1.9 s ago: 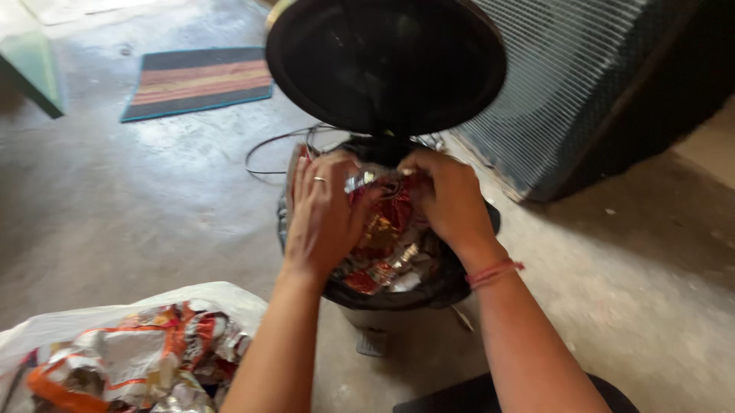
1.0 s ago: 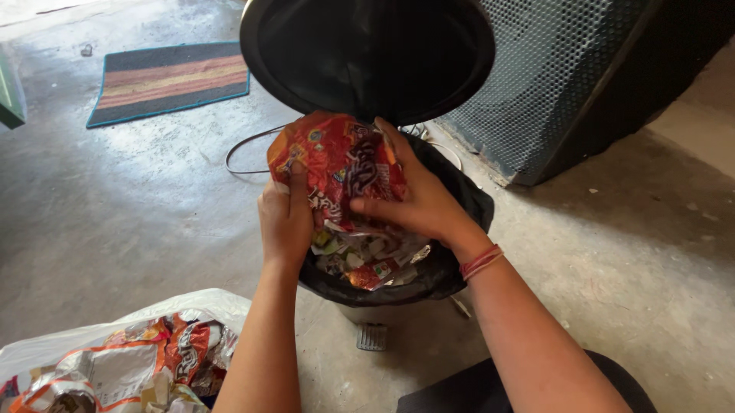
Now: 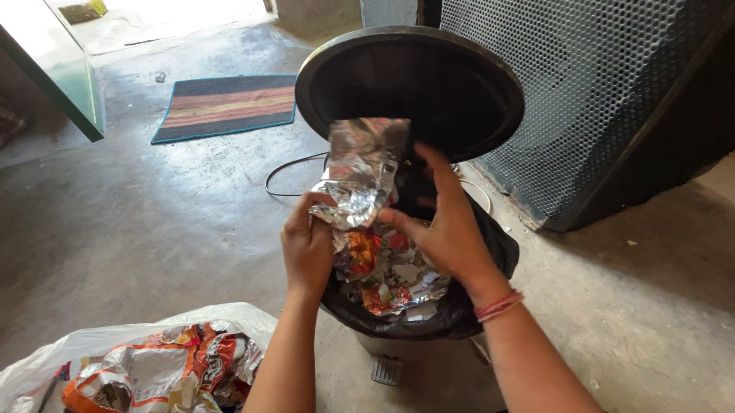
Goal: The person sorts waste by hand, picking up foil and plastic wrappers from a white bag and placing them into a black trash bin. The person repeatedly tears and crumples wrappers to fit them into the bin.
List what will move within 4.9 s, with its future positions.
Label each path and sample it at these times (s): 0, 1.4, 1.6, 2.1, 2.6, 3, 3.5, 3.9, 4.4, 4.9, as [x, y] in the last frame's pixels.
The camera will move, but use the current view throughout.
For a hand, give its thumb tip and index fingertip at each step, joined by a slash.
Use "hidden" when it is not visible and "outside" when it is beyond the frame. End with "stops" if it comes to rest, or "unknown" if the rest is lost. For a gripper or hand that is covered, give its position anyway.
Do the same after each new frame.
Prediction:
red and silver foil snack wrapper: [362, 172] [381, 231] [395, 214] [413, 219] [381, 196] [370, 214] [370, 221] [391, 208] [372, 220] [414, 205]
left hand: [316, 221]/[332, 205] [360, 225]/[367, 195] [386, 226]/[367, 189] [388, 222]/[365, 194] [346, 201]/[347, 192] [363, 221]/[351, 188] [361, 221]/[352, 218] [350, 229]/[341, 206] [357, 222]/[365, 196] [383, 225]/[328, 167]
right hand: [385, 223]/[423, 153] [382, 248]/[373, 192] [406, 215]/[404, 185] [427, 211]/[420, 206] [405, 214]/[421, 169] [408, 228]/[402, 204] [390, 235]/[406, 230] [426, 201]/[420, 170] [366, 240]/[366, 186] [421, 204]/[429, 199]

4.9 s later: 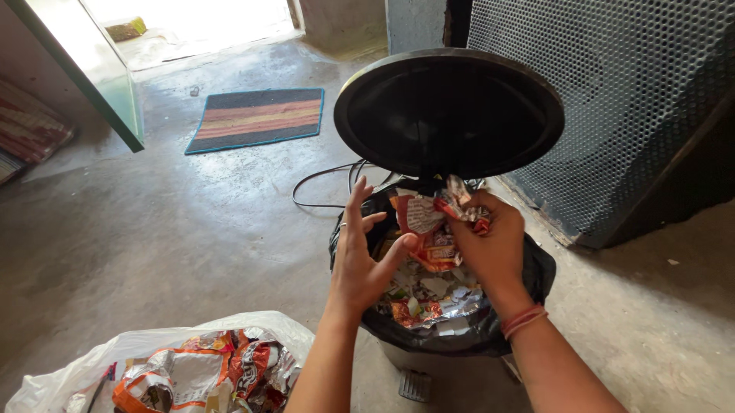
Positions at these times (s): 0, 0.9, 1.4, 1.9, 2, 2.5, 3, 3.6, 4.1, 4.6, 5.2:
red and silver foil snack wrapper: [442, 218] [391, 238] [420, 219] [396, 229] [396, 254] [407, 214] [445, 200] [471, 191] [445, 214] [434, 224] [428, 224]
left hand: [415, 238]/[360, 180] [390, 236]/[381, 215] [445, 282]/[411, 192] [376, 219]/[370, 216] [381, 220]/[378, 226] [376, 218]/[367, 199] [394, 231]/[359, 191] [394, 233]/[372, 205] [370, 213]/[369, 216] [384, 246]/[378, 250] [414, 234]/[376, 186]
right hand: [450, 217]/[458, 212] [412, 266]/[391, 210] [422, 209]/[415, 212] [382, 269]/[396, 188] [371, 286]/[376, 208] [428, 212]/[438, 177] [514, 188]/[511, 168] [562, 176]/[553, 180] [536, 180]/[571, 150] [473, 193]/[480, 151] [453, 243]/[448, 231]

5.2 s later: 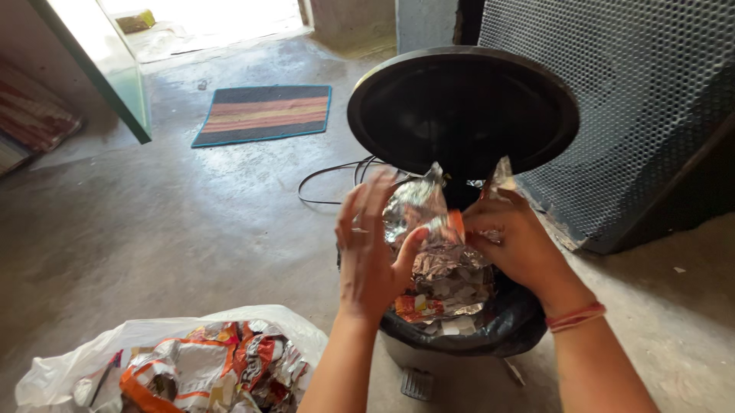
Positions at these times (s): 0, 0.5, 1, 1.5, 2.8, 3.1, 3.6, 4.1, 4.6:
red and silver foil snack wrapper: [440, 224] [447, 243] [446, 258] [444, 268] hidden [715, 251] [519, 272] [470, 246] [455, 237]
wide torn silver foil piece: hidden hidden hidden hidden [465, 290] [465, 297] [439, 300] stops
left hand: [426, 233]/[390, 184] [426, 242]/[447, 225] [429, 240]/[421, 213] [408, 228]/[402, 237] [379, 248]/[380, 250] [390, 226]/[378, 241] [441, 250]/[422, 188] [412, 237]/[413, 226] [397, 217]/[392, 232]
right hand: [464, 243]/[458, 231] [468, 268]/[463, 257] [437, 234]/[438, 234] [448, 224]/[451, 225] unknown

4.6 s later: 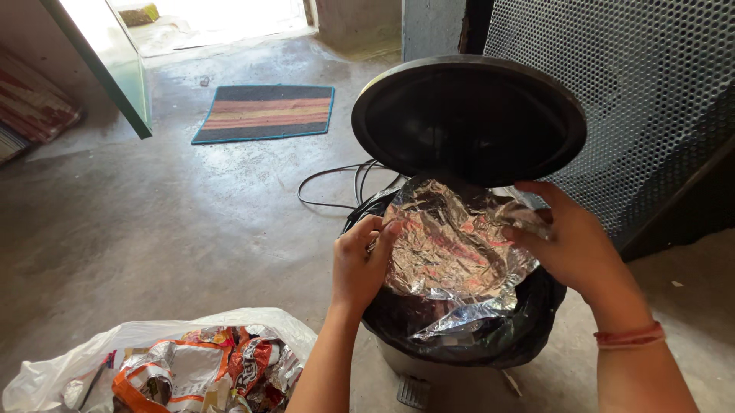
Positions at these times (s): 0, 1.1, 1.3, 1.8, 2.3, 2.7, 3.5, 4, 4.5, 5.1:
red and silver foil snack wrapper: [454, 243] [460, 238] [451, 249] [448, 281] [448, 286] [446, 289] [528, 256] [655, 265] [590, 255] [476, 237]
long torn silver foil strip: hidden hidden hidden hidden hidden hidden hidden [469, 285] [480, 283] [494, 274]
left hand: [395, 222]/[389, 236] [406, 230]/[376, 190] [413, 234]/[385, 188] [424, 251]/[433, 240] [427, 250]/[426, 243] [435, 255]/[422, 259] [415, 239]/[403, 252] [381, 278]/[386, 283] [390, 281]/[391, 282] [474, 298]/[473, 249]
right hand: [501, 235]/[522, 185] [518, 218]/[518, 203] [501, 223]/[494, 210] [475, 251]/[456, 233] [434, 257]/[432, 230] [435, 241]/[451, 244] [603, 188]/[607, 196] outside/[734, 242] unknown

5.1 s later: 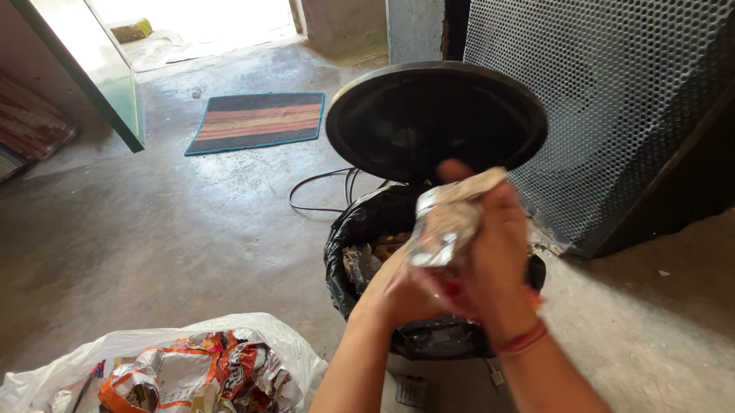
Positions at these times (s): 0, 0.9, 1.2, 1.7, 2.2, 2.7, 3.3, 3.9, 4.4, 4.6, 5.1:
red and silver foil snack wrapper: [450, 235] [472, 237] [408, 224] [432, 266] [445, 204] [393, 217] [451, 228] [422, 228] [424, 204] [425, 210] [457, 207]
long torn silver foil strip: [472, 271] [496, 247] stops
left hand: [456, 295]/[455, 248] [422, 237]/[423, 228] [391, 202]/[390, 200] [436, 211]/[421, 209] [448, 225]/[432, 189] [389, 209]/[375, 182] [476, 259]/[443, 182] [414, 203]/[413, 199] [430, 214]/[413, 173] [435, 225]/[408, 174] [458, 241]/[435, 185]
right hand: [497, 182]/[463, 172] [555, 176]/[558, 184] [416, 224]/[428, 192] [437, 224]/[429, 212] [471, 208]/[462, 192] [405, 224]/[404, 208] [461, 199]/[440, 215] [444, 201]/[405, 217] [411, 222]/[419, 179] [410, 228]/[423, 183] [462, 191]/[442, 210]

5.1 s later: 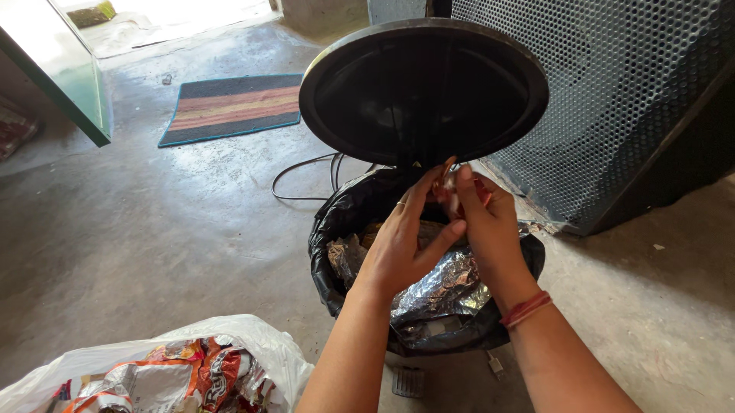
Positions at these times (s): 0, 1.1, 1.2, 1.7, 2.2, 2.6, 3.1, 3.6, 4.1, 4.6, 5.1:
red and silver foil snack wrapper: [457, 189] [402, 225] [410, 224] [450, 203] [396, 208] [385, 209] [260, 265] [204, 349] [176, 365] [134, 401] [134, 401]
long torn silver foil strip: [462, 266] [462, 266] [462, 266] [462, 266] [462, 266] [462, 266] [462, 266] [462, 266] [472, 323] hidden [455, 300]
left hand: [460, 227]/[432, 166] [365, 184]/[398, 206] [384, 185]/[404, 207] [476, 234]/[443, 167] [393, 188]/[397, 197] [371, 181]/[392, 161] [294, 281]/[289, 259] [207, 399]/[202, 339] [174, 401]/[138, 332] [365, 283]/[345, 230] [452, 273]/[387, 192]
right hand: [462, 172]/[441, 194] [398, 251]/[384, 192] [411, 240]/[392, 195] [442, 195]/[426, 206] [405, 213]/[407, 207] [404, 233]/[396, 174] [387, 263]/[390, 215] [426, 262]/[430, 225] [456, 276]/[450, 243] [448, 231]/[448, 215] [448, 221]/[440, 202]

